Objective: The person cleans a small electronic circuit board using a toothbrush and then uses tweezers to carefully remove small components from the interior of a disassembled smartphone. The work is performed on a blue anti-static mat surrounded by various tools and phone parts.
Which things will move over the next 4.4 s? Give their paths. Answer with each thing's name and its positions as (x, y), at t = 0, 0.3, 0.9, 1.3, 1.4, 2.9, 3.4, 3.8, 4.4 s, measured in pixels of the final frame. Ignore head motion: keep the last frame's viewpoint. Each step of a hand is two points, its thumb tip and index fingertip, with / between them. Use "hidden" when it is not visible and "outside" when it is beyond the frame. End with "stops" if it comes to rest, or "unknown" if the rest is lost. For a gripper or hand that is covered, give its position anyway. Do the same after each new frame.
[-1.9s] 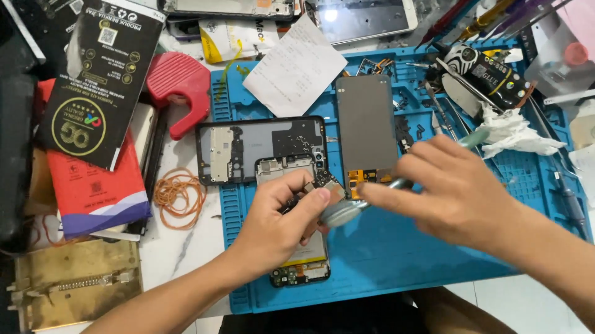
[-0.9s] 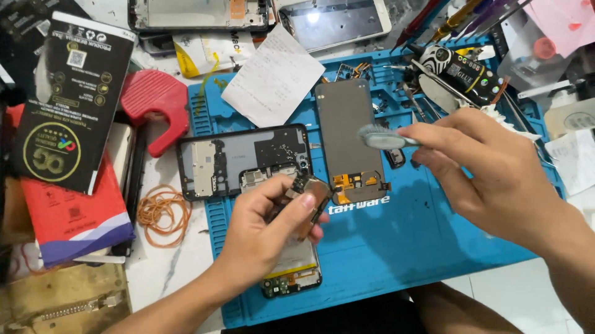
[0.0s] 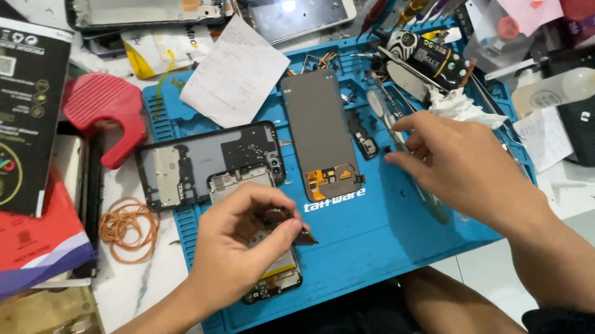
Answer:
small circuit board with copper foil: (288, 227) (308, 241) (326, 237) stops
grey-green toothbrush: (405, 154) (393, 146) stops
grey phone display panel with orange flex cable: (321, 135) (321, 135) (314, 133) (316, 134) (315, 136) (328, 133) (280, 42) (229, 74) (223, 81)
left hand: (299, 222)/(294, 209) (318, 240)/(315, 237) (323, 231)/(300, 226) (325, 231)/(303, 217) (313, 223)/(298, 206) (308, 221)/(298, 200) (307, 232)/(291, 208) (307, 235)/(304, 218) (261, 202)/(226, 198)
right hand: (393, 163)/(397, 130) (380, 169)/(389, 147) (305, 168)/(330, 86) (309, 160)/(330, 77) (300, 135)/(307, 60) (320, 136)/(303, 65) (349, 18)/outside (278, 61)/(274, 36) (313, 198)/(319, 185)

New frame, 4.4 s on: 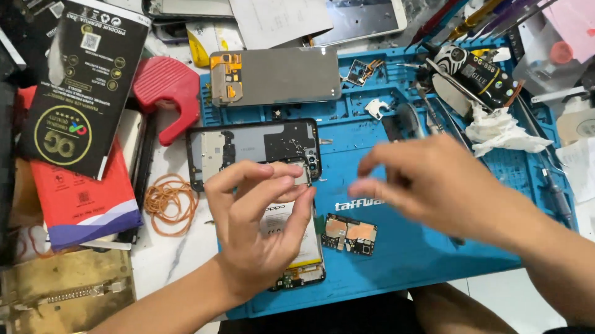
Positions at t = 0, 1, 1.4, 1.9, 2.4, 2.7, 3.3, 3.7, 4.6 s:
small circuit board with copper foil: (350, 235) (348, 221) (339, 195) (335, 210) (319, 217) (333, 227) (341, 214) (337, 206) (350, 187)
grey-green toothbrush: (420, 139) (420, 139) (420, 139) (420, 139) (420, 139) (420, 139) (441, 158) (449, 165) (398, 138)
left hand: (308, 190)/(286, 179) (344, 227)/(350, 203) (336, 210)/(321, 197) (345, 230)/(346, 178) (338, 223)/(329, 176) (351, 234)/(341, 191) (342, 220)/(338, 186) (338, 215)/(340, 182) (358, 180)/(356, 150)
right hand: (354, 194)/(359, 183) (367, 243)/(365, 205) (384, 221)/(373, 191) (379, 210)/(367, 182) (523, 134)/(492, 128) (519, 158)/(515, 122) (442, 201)/(427, 151) (448, 193)/(437, 194) (365, 157)/(367, 156)

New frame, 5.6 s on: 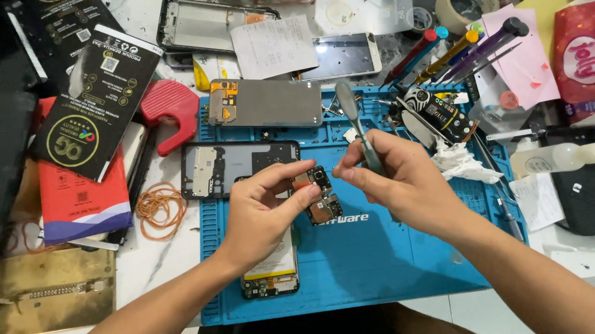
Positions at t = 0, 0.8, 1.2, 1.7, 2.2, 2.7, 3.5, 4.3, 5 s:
small circuit board with copper foil: (318, 196) (308, 203) (297, 202) (281, 199) (277, 203) (282, 203) (326, 181) (326, 182) (334, 182)
grey-green toothbrush: (371, 154) (434, 134) (381, 185) (340, 222) (351, 195) (394, 170) (415, 154) (411, 149) (408, 152)
left hand: (317, 190)/(315, 163) (312, 177)/(340, 184) (294, 174)/(317, 176) (278, 172)/(306, 175) (275, 170)/(300, 174) (278, 171)/(303, 175) (320, 205)/(328, 184) (317, 209)/(305, 175) (314, 210)/(318, 189)
right hand: (343, 170)/(347, 172) (426, 162)/(406, 128) (374, 200)/(368, 177) (349, 230)/(324, 225) (375, 202)/(348, 192) (407, 194)/(413, 152) (362, 183)/(392, 186) (358, 181)/(396, 178) (358, 175)/(395, 180)

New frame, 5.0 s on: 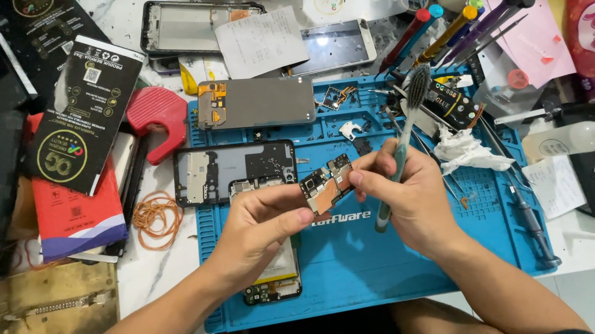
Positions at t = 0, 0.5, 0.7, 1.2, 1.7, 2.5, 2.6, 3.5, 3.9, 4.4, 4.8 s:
small circuit board with copper foil: (328, 184) (326, 178) (327, 178) (319, 205) (303, 200) (312, 224) (313, 226) (314, 227) (314, 226) (306, 212) (300, 207)
grey-green toothbrush: (402, 148) (404, 148) (404, 148) (395, 155) (381, 158) (362, 173) (363, 171) stops
left hand: (308, 214)/(312, 192) (294, 193)/(308, 189) (292, 189)/(311, 183) (318, 222)/(331, 207) (313, 214)/(293, 209) (326, 233)/(305, 224) (326, 236)/(296, 228) (328, 238)/(298, 232) (327, 239)/(299, 235) (319, 225)/(301, 221) (315, 215)/(307, 204)
right hand: (354, 174)/(392, 177) (358, 178)/(393, 176) (359, 180)/(395, 178) (348, 190)/(387, 188) (355, 176)/(365, 179) (336, 207)/(339, 189) (337, 206)/(340, 188) (337, 207)/(343, 188) (338, 208)/(352, 191) stops

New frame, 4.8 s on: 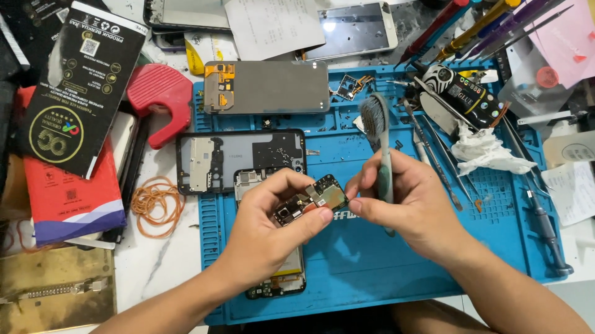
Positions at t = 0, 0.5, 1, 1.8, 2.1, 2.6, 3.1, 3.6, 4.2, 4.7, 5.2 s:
small circuit board with copper foil: (311, 202) (314, 211) (315, 194) (312, 195) (309, 197) (318, 204) (316, 206) (313, 208) (319, 212) (340, 212) (314, 194)
grey-green toothbrush: (385, 165) (386, 164) (383, 168) (371, 177) (368, 180) (372, 170) (384, 162) (370, 187) (422, 174) (406, 186) (378, 186)
left hand: (329, 212)/(320, 200) (332, 223)/(324, 211) (329, 209)/(321, 211) (322, 209)/(317, 213) (321, 210)/(319, 214) (330, 219)/(321, 228) (323, 211)/(320, 222) (320, 209)/(316, 226) (330, 225)/(304, 240) (339, 218)/(330, 210) (311, 192)/(299, 207)
right hand: (351, 204)/(367, 187) (353, 204)/(365, 187) (351, 208)/(362, 188) (341, 220)/(353, 200) (339, 219)/(349, 201) (342, 212)/(351, 194) (382, 175)/(355, 177) (376, 195)/(355, 172) (389, 190)/(383, 165) (365, 208)/(368, 198) (389, 198)/(357, 166)

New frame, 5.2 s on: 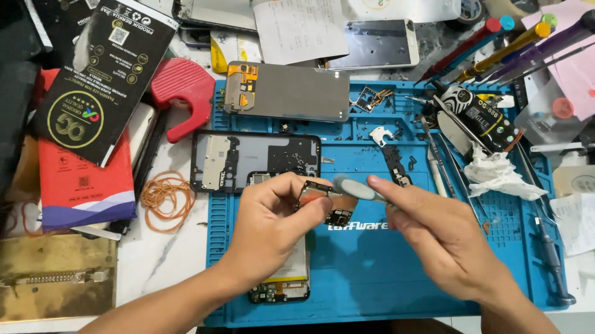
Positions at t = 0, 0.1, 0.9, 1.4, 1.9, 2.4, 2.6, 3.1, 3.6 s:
small circuit board with copper foil: (330, 204) (329, 202) (332, 210) (305, 198) (317, 211) (334, 218) (345, 215) (365, 187) (364, 200)
grey-green toothbrush: (395, 201) (389, 202) (383, 207) (377, 212) (375, 213) (412, 187) (406, 195) (400, 183) (388, 192)
left hand: (328, 201)/(314, 215) (326, 199)/(310, 213) (333, 210)/(315, 222) (314, 201)/(299, 214) (328, 216)/(316, 226) (337, 224)/(326, 228) (353, 223)/(351, 223) (302, 209)/(299, 199) outside/(288, 320)
right hand: (404, 215)/(375, 180) (396, 217)/(371, 179) (383, 219)/(360, 188) (386, 223)/(364, 191) (382, 221)/(361, 192) (398, 211)/(392, 181) (375, 218)/(372, 202) (378, 190)/(384, 182) (393, 206)/(385, 177)

